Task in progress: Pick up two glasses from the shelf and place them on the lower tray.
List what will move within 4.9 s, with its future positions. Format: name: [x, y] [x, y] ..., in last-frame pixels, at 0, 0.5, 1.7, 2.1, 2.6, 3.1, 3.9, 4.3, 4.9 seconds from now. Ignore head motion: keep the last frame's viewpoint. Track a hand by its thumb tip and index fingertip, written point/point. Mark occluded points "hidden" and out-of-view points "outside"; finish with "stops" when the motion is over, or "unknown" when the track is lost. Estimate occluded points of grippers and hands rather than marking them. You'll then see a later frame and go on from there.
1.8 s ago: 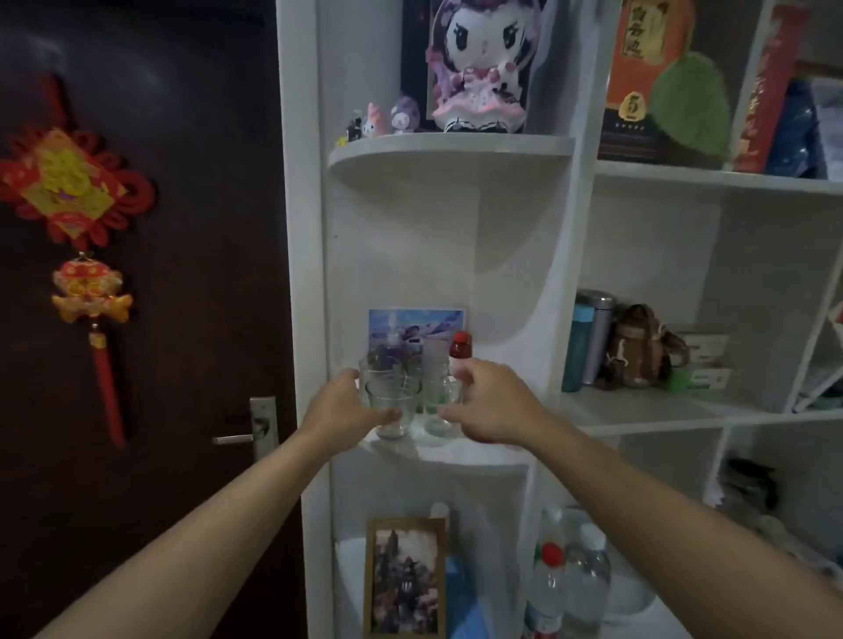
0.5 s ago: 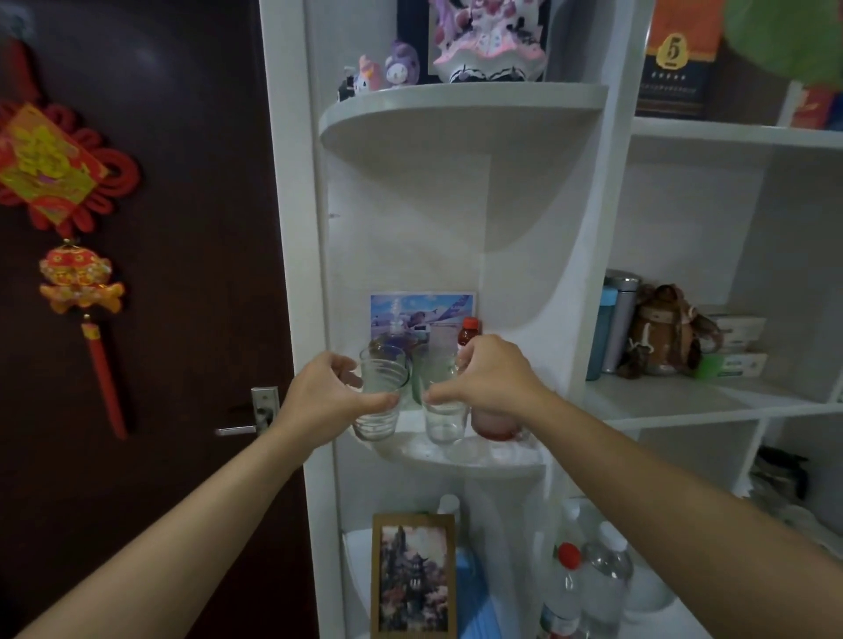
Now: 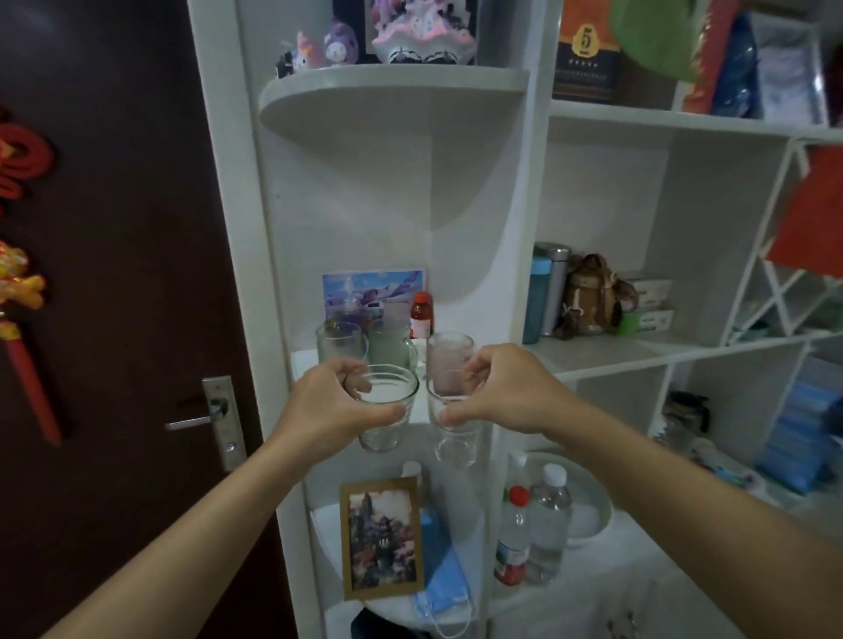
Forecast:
wide clear glass tumbler: [385, 408] [511, 453] [579, 431] [561, 433] [545, 444] [537, 451] [533, 461] [534, 459] [555, 445]
narrow clear glass: [456, 426] [577, 449] [622, 432] [600, 432] [574, 453] [561, 457] [556, 456] [557, 456] hidden
left hand: [407, 408]/[366, 364] [537, 466]/[492, 408] [595, 438]/[558, 403] [575, 439]/[540, 413] [563, 456]/[529, 435] [551, 458]/[524, 436] [548, 473]/[518, 441] [548, 466]/[515, 431] [559, 438]/[532, 422]
right hand: [438, 418]/[471, 386] [570, 464]/[571, 416] [623, 438]/[617, 413] [602, 439]/[593, 415] [573, 459]/[567, 438] [563, 462]/[558, 444] [561, 463]/[552, 441] [560, 461]/[556, 431] [575, 448]/[569, 430]

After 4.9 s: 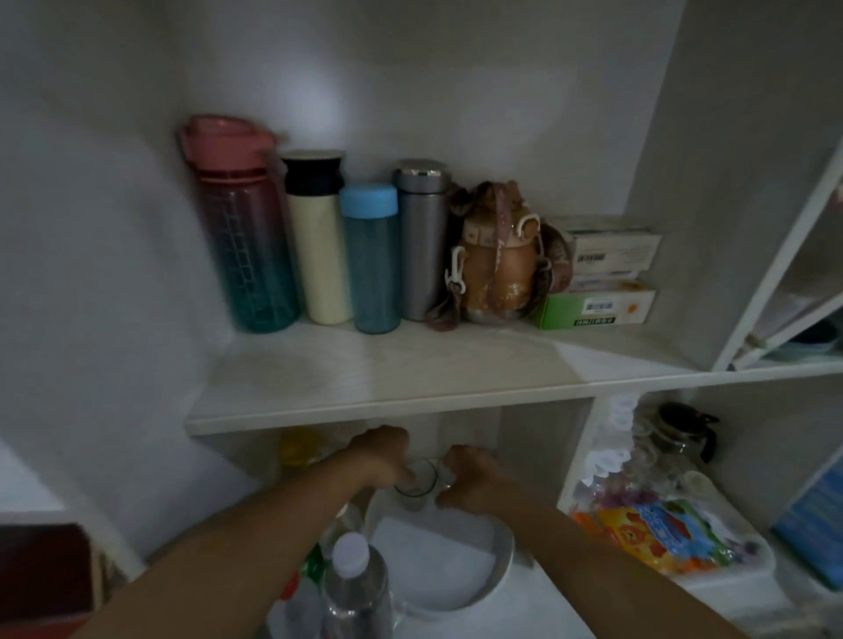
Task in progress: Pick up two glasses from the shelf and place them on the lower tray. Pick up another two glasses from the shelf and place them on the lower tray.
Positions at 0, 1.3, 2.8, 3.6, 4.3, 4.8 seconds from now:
pale frosted glass mug: [2, 344] [2, 344] outside outside outside [340, 565]
pink glass mug: [28, 418] [28, 418] outside outside outside outside
left hand: [417, 477]/[400, 439] outside outside outside outside [356, 618]/[332, 497]
right hand: [435, 497]/[448, 460] outside outside outside outside outside/[502, 616]

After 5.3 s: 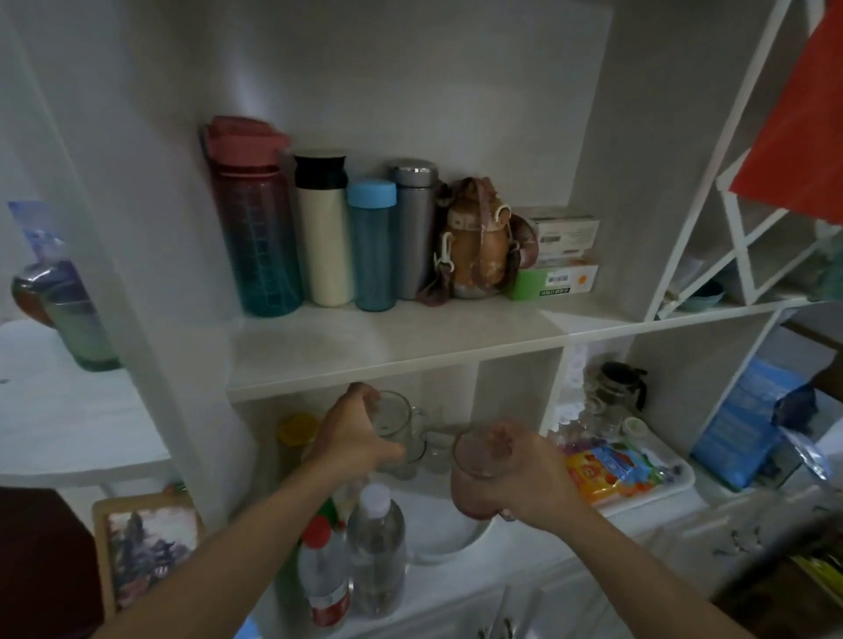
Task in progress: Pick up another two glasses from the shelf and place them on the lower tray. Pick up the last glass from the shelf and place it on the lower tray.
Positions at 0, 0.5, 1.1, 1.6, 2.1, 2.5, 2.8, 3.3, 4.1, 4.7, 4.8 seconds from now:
pale frosted glass mug: [391, 433] [401, 433] [401, 465] [406, 476] [400, 485] stops
pink glass mug: [482, 473] [465, 460] [458, 474] [456, 477] [454, 483] [449, 485] stops
left hand: [403, 449]/[380, 398] [413, 448]/[392, 409] [416, 475]/[401, 417] [409, 488]/[399, 458] [403, 501]/[393, 471] [407, 502]/[394, 474] [410, 503]/[396, 470] [420, 477]/[405, 444] [352, 546]/[339, 506] [20, 348]/outside [50, 337]/outside
right hand: [454, 485]/[477, 442] [452, 463]/[466, 427] [447, 473]/[461, 444] [447, 483]/[458, 451] [445, 486]/[455, 453] [436, 490]/[451, 455] [438, 485]/[453, 460] [445, 471]/[462, 434] [392, 558]/[387, 509] [256, 563]/[287, 470] [260, 563]/[291, 475]

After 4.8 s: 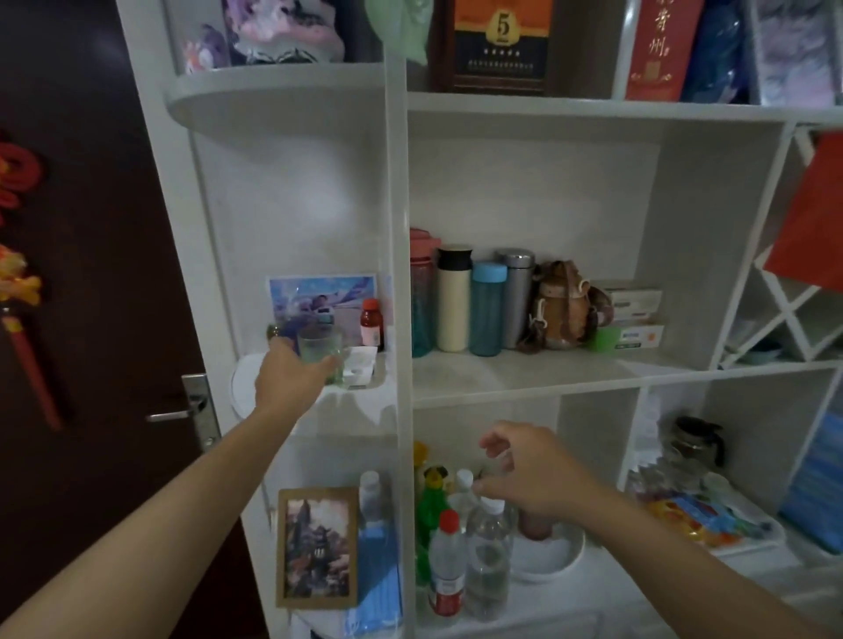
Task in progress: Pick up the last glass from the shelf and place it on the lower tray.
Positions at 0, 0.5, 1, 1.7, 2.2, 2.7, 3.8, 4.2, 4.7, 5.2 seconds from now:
green glass mug: [320, 354] [321, 354] [318, 352] [368, 420] [465, 445] [553, 496] [539, 527] [532, 533] stops
left hand: [338, 354]/[302, 347] [352, 344]/[308, 343] [349, 343]/[299, 337] [398, 443]/[363, 383] [493, 465]/[462, 420] [466, 466]/[424, 401] [444, 544]/[445, 497] [443, 548]/[446, 497] [455, 545]/[447, 497] [464, 556]/[458, 504]
right hand: [470, 481]/[474, 439] [509, 493]/[514, 459] [495, 488]/[502, 453] [372, 501]/[391, 472] [462, 495]/[446, 497] [582, 538]/[570, 552] [554, 552]/[562, 569] [548, 559]/[549, 574] [556, 564]/[547, 565] [556, 560]/[558, 547]

